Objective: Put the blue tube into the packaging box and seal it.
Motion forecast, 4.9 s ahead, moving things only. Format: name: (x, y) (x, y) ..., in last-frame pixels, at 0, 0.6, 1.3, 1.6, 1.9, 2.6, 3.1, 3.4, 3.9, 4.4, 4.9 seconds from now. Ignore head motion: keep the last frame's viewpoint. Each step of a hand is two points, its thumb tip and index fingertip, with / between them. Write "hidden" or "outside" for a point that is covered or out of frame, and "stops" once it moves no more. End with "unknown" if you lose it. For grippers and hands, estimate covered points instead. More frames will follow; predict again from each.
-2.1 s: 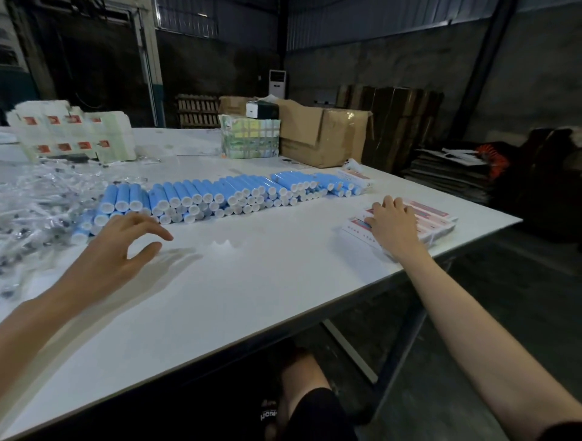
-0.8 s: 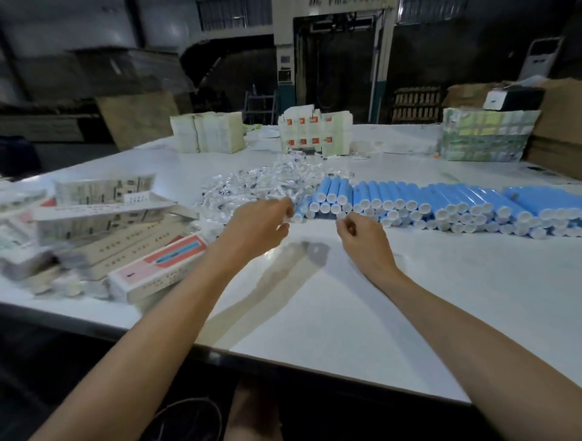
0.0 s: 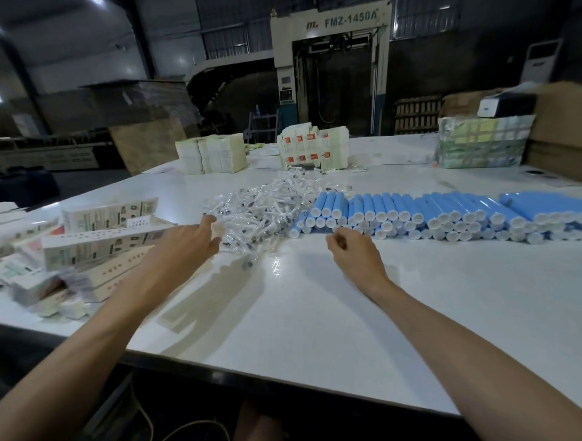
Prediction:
white and pink toothbrush box: (177, 259) (287, 240) (294, 238) (300, 238) (298, 237) (303, 245) (261, 225) (238, 219) (246, 212) (289, 224) (307, 242)
blue tube: hidden hidden hidden (371, 208) (364, 175) (326, 174) hidden hidden hidden hidden hidden
brush head in clear wrapper: hidden hidden hidden hidden hidden hidden hidden hidden (279, 214) (329, 194) (322, 165)
left hand: (219, 235)/(212, 219) (270, 204)/(298, 213) (286, 199)/(303, 205) (301, 205)/(309, 206) (304, 204)/(310, 200) (311, 206)/(317, 201) (258, 189)/(266, 195) (223, 185)/(235, 193) (230, 181)/(247, 185) (281, 193)/(285, 191) (310, 207)/(311, 198)
right hand: (331, 236)/(338, 253) (357, 216)/(358, 206) (360, 233)/(354, 215) (367, 225)/(364, 212) (367, 177)/(356, 182) (318, 184)/(328, 171) (299, 213)/(293, 209) (263, 237)/(255, 228) (272, 214)/(275, 212) (326, 186)/(335, 177) (315, 158)/(324, 145)

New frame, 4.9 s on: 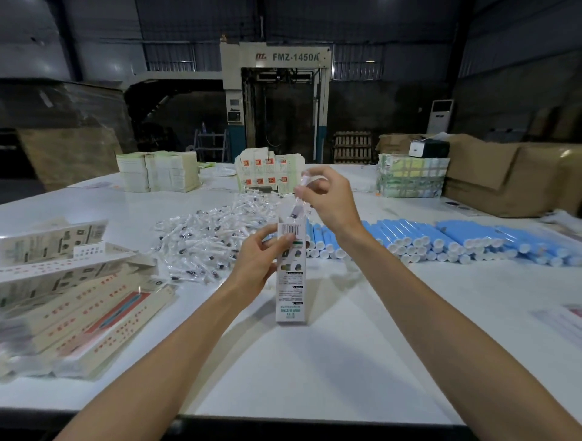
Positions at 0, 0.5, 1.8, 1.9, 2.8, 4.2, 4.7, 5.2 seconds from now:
white and pink toothbrush box: (291, 269) (290, 269) (290, 272) (291, 272) (296, 290) (294, 294) (293, 278) (293, 285)
left hand: (293, 235)/(291, 226) (292, 232)/(289, 226) (290, 233)/(273, 213) (291, 233)/(277, 214) (304, 245)/(303, 234) (308, 249)/(304, 228) (295, 236)/(291, 221) (298, 239)/(293, 230)
right hand: (297, 187)/(305, 176) (293, 205)/(298, 197) (293, 241)/(299, 221) (295, 241)/(299, 219) (317, 231)/(317, 229) (308, 238)/(307, 238) (303, 235)/(299, 221) (304, 239)/(300, 234)

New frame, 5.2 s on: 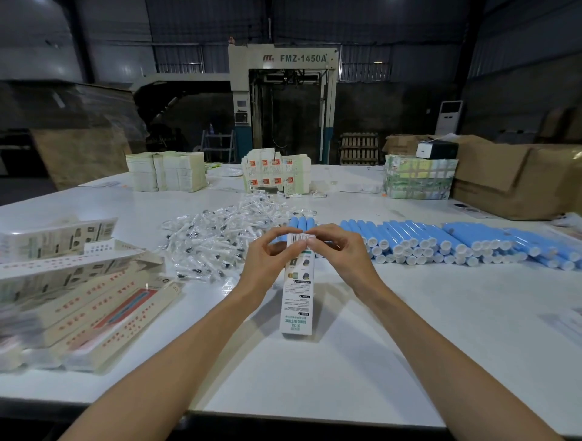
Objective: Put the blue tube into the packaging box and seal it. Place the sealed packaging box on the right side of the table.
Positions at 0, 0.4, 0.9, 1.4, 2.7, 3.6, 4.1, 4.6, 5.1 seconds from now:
white and pink toothbrush box: (298, 284) (301, 268) (369, 262) outside outside hidden hidden hidden hidden
white and pink toothbrush box: (62, 274) (62, 274) (62, 274) (62, 274) (62, 274) (67, 266) (183, 240) (246, 224) (264, 246)
left hand: (303, 239)/(298, 230) (287, 232)/(282, 223) (310, 258)/(312, 241) (317, 279)/(329, 272) (294, 273)/(305, 273) (111, 289)/(97, 255) (195, 225)/(195, 229) (248, 206)/(250, 204) (274, 231)/(268, 229)
right hand: (309, 239)/(305, 234) (303, 240)/(287, 247) (361, 253)/(360, 247) outside (311, 254)/(314, 264) (304, 263)/(306, 272) (303, 264)/(304, 273) (297, 272)/(295, 276) (336, 230)/(346, 230)

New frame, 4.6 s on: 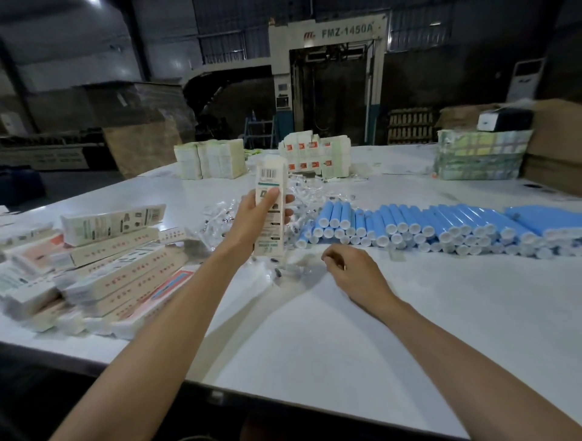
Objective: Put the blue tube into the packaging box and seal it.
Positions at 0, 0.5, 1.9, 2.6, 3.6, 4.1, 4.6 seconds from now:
white and pink toothbrush box: (270, 209) (293, 233) (320, 258) (256, 223) (305, 231) (324, 251) (326, 254)
blue tube: hidden (389, 218) (351, 180) hidden hidden hidden hidden
brush head in clear wrapper: hidden hidden hidden hidden (357, 202) (345, 177) (339, 197)
left hand: (276, 190)/(278, 189) (304, 216)/(298, 215) (341, 238)/(340, 229) (260, 202)/(260, 201) (304, 218)/(309, 209) (333, 233)/(331, 218) (337, 238)/(336, 223)
right hand: (328, 259)/(325, 263) (372, 216)/(384, 215) (344, 173)/(353, 161) (307, 238)/(304, 235) (365, 208)/(363, 203) (351, 170)/(354, 155) (323, 196)/(324, 198)

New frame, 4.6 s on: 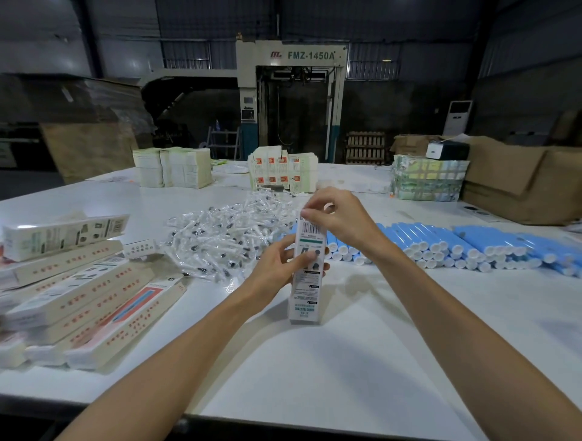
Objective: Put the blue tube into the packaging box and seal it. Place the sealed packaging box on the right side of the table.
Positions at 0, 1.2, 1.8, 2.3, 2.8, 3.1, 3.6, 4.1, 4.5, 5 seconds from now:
white and pink toothbrush box: (307, 269) (315, 273) (320, 283) (317, 284) (318, 284) (320, 283) (321, 283) (323, 270) (330, 262) (565, 272)
left hand: (316, 254)/(313, 238) (318, 254)/(306, 220) (325, 260)/(317, 227) (323, 256)/(315, 225) (328, 269)/(308, 221) (328, 264)/(310, 223) (323, 261)/(303, 227) (317, 256)/(298, 226) (311, 256)/(292, 228) (316, 280)/(327, 256)
right hand: (303, 213)/(304, 214) (317, 246)/(316, 228) (336, 226)/(335, 221) (335, 223)/(331, 230) (327, 227)/(327, 228) (330, 227)/(326, 227) (323, 237)/(318, 231) (328, 230)/(317, 227) (323, 235)/(310, 242) (523, 247)/(528, 254)

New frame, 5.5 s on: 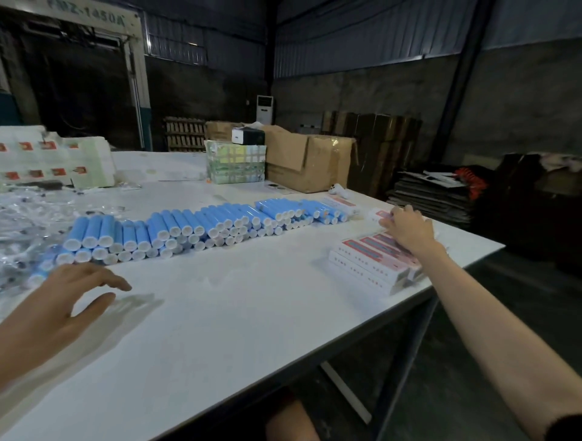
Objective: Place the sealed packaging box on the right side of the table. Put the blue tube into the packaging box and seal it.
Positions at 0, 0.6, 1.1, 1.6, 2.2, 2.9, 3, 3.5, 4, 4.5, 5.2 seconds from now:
blue tube: hidden hidden hidden hidden hidden hidden hidden (111, 228) (108, 212) (89, 164) hidden
left hand: (100, 293)/(116, 287) (99, 301)/(116, 291) (102, 294)/(119, 291) (49, 300)/(69, 295) outside outside outside outside/(5, 255) (22, 253)/(35, 245) (51, 257)/(60, 245) outside
right hand: (385, 218)/(394, 217) (391, 235)/(404, 224) (212, 223)/(216, 231) (95, 265)/(97, 277) (76, 275)/(79, 287) (77, 274)/(75, 283) (88, 258)/(85, 266) (106, 223)/(108, 218) (110, 216)/(126, 199) (81, 157)/(89, 159) (52, 207)/(43, 192)

